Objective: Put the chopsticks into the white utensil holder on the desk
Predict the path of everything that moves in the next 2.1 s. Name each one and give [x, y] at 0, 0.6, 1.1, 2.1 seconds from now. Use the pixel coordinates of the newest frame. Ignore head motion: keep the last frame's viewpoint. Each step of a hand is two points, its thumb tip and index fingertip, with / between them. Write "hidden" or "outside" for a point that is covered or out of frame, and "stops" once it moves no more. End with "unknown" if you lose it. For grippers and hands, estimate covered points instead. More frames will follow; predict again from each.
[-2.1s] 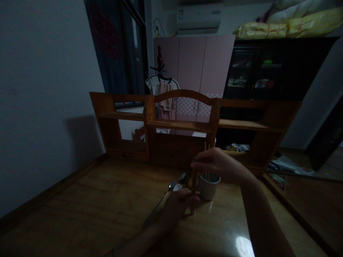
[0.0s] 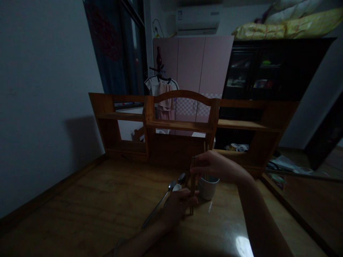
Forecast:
pair of brown wooden chopsticks: [192, 186] [192, 186] [204, 174] hidden
right hand: [193, 172]/[196, 175] [193, 173]/[195, 177] [213, 155]/[211, 159] unknown

